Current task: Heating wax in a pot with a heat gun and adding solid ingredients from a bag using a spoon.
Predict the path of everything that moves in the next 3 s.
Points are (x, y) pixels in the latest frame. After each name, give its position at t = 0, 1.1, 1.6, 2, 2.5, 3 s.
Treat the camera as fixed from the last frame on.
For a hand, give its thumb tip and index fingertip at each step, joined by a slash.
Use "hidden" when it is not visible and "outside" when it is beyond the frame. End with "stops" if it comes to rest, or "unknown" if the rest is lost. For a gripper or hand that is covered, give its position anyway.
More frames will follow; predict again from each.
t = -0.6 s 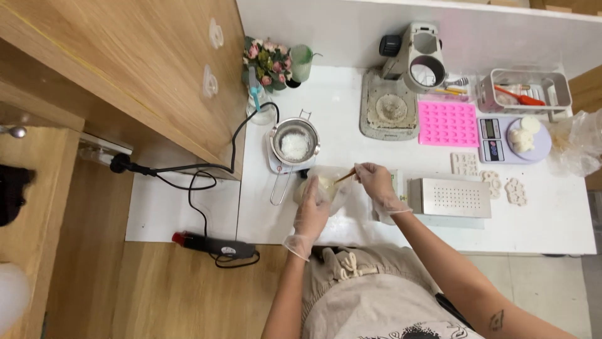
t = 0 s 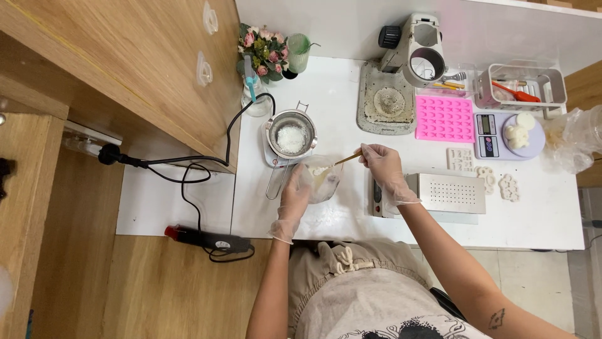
long-handled gold spoon: (349, 158) (341, 148) (335, 175) (332, 180) (349, 171) (351, 159)
left hand: (309, 188)/(304, 164) (307, 189)/(301, 165) (330, 203)/(322, 176) (332, 205)/(323, 176) (326, 204)/(317, 176) (311, 193)/(303, 168)
right hand: (362, 147)/(357, 153) (365, 139)/(358, 141) (340, 175)/(339, 172) (340, 174)/(337, 177) (365, 160)/(359, 166) (371, 146)/(364, 153)

